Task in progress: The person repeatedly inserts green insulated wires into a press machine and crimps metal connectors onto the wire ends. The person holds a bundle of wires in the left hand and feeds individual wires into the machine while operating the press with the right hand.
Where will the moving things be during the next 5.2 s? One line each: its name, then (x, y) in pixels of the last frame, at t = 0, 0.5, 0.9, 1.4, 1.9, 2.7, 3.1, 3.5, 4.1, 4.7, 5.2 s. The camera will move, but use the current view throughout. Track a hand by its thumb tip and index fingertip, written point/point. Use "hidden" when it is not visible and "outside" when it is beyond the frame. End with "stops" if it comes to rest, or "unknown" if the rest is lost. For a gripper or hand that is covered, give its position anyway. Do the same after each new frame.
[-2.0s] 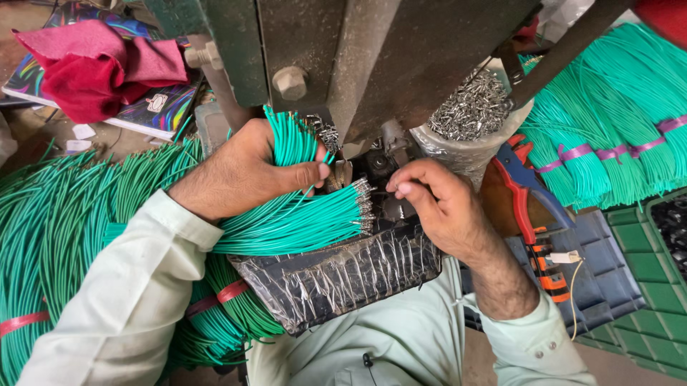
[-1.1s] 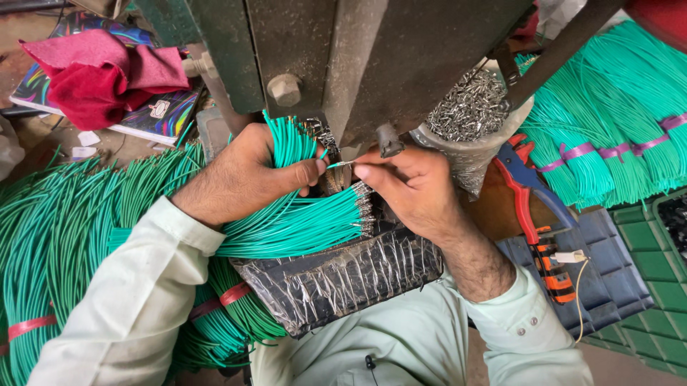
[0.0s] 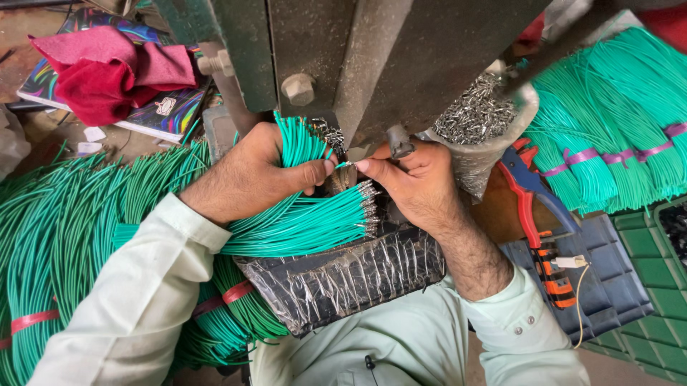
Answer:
pinch of metal connectors: hidden hidden hidden (417, 202) (395, 216) stops
small metal connector: hidden hidden hidden hidden (421, 193) (353, 165) (350, 165) hidden hidden hidden hidden
left hand: (331, 170)/(330, 174) (337, 199)/(333, 176) (335, 190)/(331, 177) (330, 181)/(330, 178) (331, 184)/(330, 180) (329, 172)/(327, 175) (327, 172)/(320, 178) (326, 176)/(330, 171) (331, 179)/(330, 179) (328, 175)/(325, 180) (328, 171)/(327, 178)
right hand: (364, 165)/(366, 166) (405, 156)/(401, 147) (477, 122)/(469, 113) (427, 202)/(420, 198) (431, 196)/(421, 185) (365, 167)/(367, 166) (364, 169)/(366, 166) (402, 194)/(404, 182) (398, 202)/(406, 192) (381, 171)/(374, 164) (367, 169)/(375, 169)

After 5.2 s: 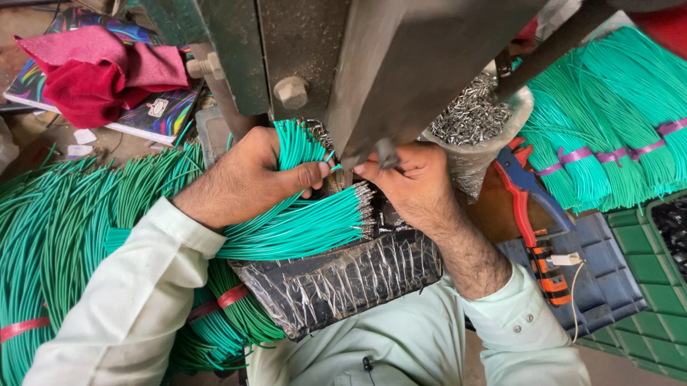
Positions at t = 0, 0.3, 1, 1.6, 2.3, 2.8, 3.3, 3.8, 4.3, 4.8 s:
small metal connector: hidden hidden hidden hidden (386, 198) (355, 166) (351, 170) hidden hidden hidden
small metal connector: hidden hidden hidden hidden hidden hidden hidden (384, 196) (361, 163) hidden
right hand: (363, 170)/(371, 170) (363, 182)/(359, 170) (380, 169)/(370, 165) (363, 167)/(365, 171) (401, 203)/(401, 195) (373, 168)/(370, 163) (362, 168)/(369, 170) (399, 199)/(396, 189) (382, 165)/(378, 160) (366, 164)/(365, 170)

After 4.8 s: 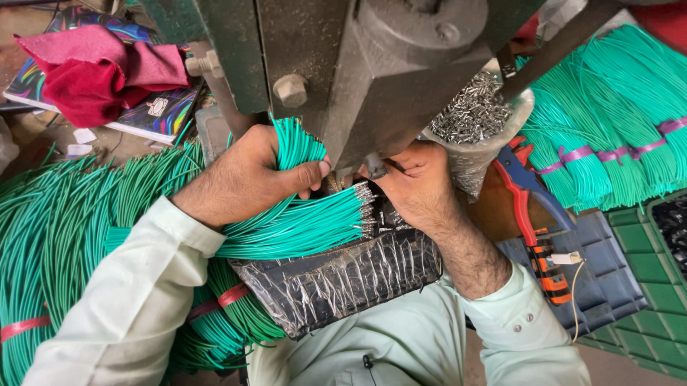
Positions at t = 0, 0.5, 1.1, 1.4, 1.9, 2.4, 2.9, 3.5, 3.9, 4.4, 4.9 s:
small metal connector: hidden hidden (382, 162) (354, 165) (350, 166) hidden hidden hidden hidden hidden hidden
small metal connector: hidden hidden hidden hidden hidden hidden hidden (396, 165) (349, 165) (346, 166) hidden
left hand: (325, 171)/(319, 183) (334, 202)/(332, 190) (331, 192)/(320, 192) (330, 178)/(330, 180) (324, 172)/(317, 185) (331, 199)/(328, 174) (326, 182)/(325, 178) (324, 177)/(326, 173) (326, 172)/(321, 180) (328, 174)/(322, 180) (326, 182)/(325, 176)
right hand: (366, 162)/(364, 168) (414, 203)/(405, 192) (393, 165)/(390, 162) (368, 166)/(369, 162) (360, 166)/(370, 170) (390, 194)/(385, 186) (407, 198)/(402, 189) (400, 171)/(399, 167) (364, 167)/(367, 169) (365, 179)/(360, 169) (398, 186)/(395, 178)

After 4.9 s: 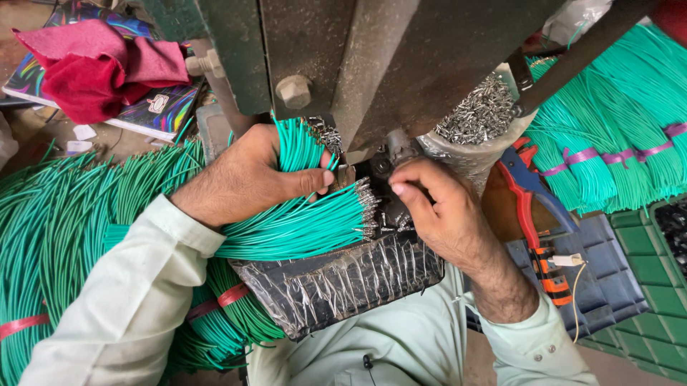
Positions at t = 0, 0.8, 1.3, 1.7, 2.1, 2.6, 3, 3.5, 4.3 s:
small metal connector: hidden hidden hidden (394, 173) (351, 164) (350, 166) hidden hidden hidden
left hand: (326, 182)/(326, 176) (326, 172)/(320, 178) (335, 210)/(326, 199) (332, 185)/(329, 182) (322, 176)/(329, 169) (321, 174)/(326, 170) (330, 182)/(324, 183) (324, 173)/(323, 178) (332, 196)/(332, 178)
right hand: (399, 187)/(397, 179) (371, 165)/(367, 168) (403, 217)/(396, 208) (403, 174)/(398, 169) (366, 167)/(369, 166) (365, 175)/(363, 168) (408, 207)/(401, 203) (373, 164)/(375, 163) (380, 197)/(377, 187)

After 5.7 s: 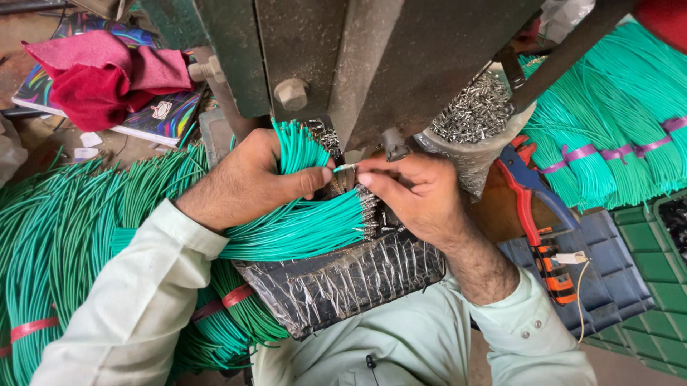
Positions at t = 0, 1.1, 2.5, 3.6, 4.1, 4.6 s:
right hand: (367, 181)/(365, 170) (394, 187)/(394, 179) (404, 225)/(399, 216) (364, 173)/(365, 169) (410, 220)/(408, 210) (373, 167)/(373, 166)

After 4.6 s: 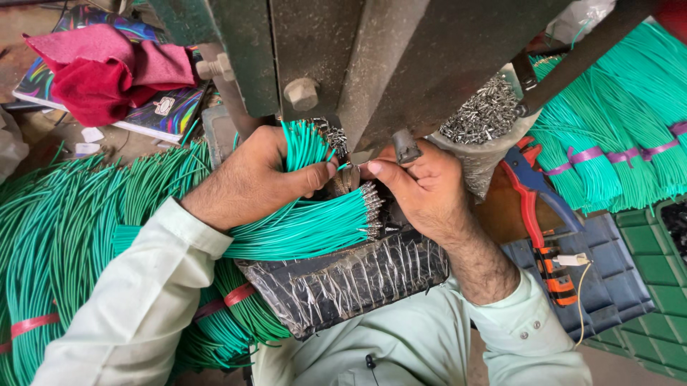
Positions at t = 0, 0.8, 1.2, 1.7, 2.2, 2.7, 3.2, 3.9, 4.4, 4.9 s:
small metal connector: hidden hidden (421, 210) (355, 166) (353, 166) hidden hidden hidden hidden hidden
small metal connector: hidden hidden hidden hidden hidden (383, 205) (354, 165) hidden hidden hidden
left hand: (328, 174)/(322, 181) (337, 192)/(333, 181) (334, 181)/(329, 181) (330, 173)/(332, 175) (333, 171)/(324, 183) (331, 182)/(334, 174) (327, 174)/(328, 180) (339, 202)/(330, 179) (335, 185)/(329, 180) (338, 188)/(322, 194)
right hand: (376, 167)/(376, 165) (392, 197)/(383, 187) (422, 216)/(428, 211) (368, 167)/(371, 168) (369, 175)/(366, 167) (399, 204)/(395, 196) (368, 168)/(372, 169) (411, 161)/(408, 150) (474, 119)/(472, 106) (428, 200)/(415, 197)

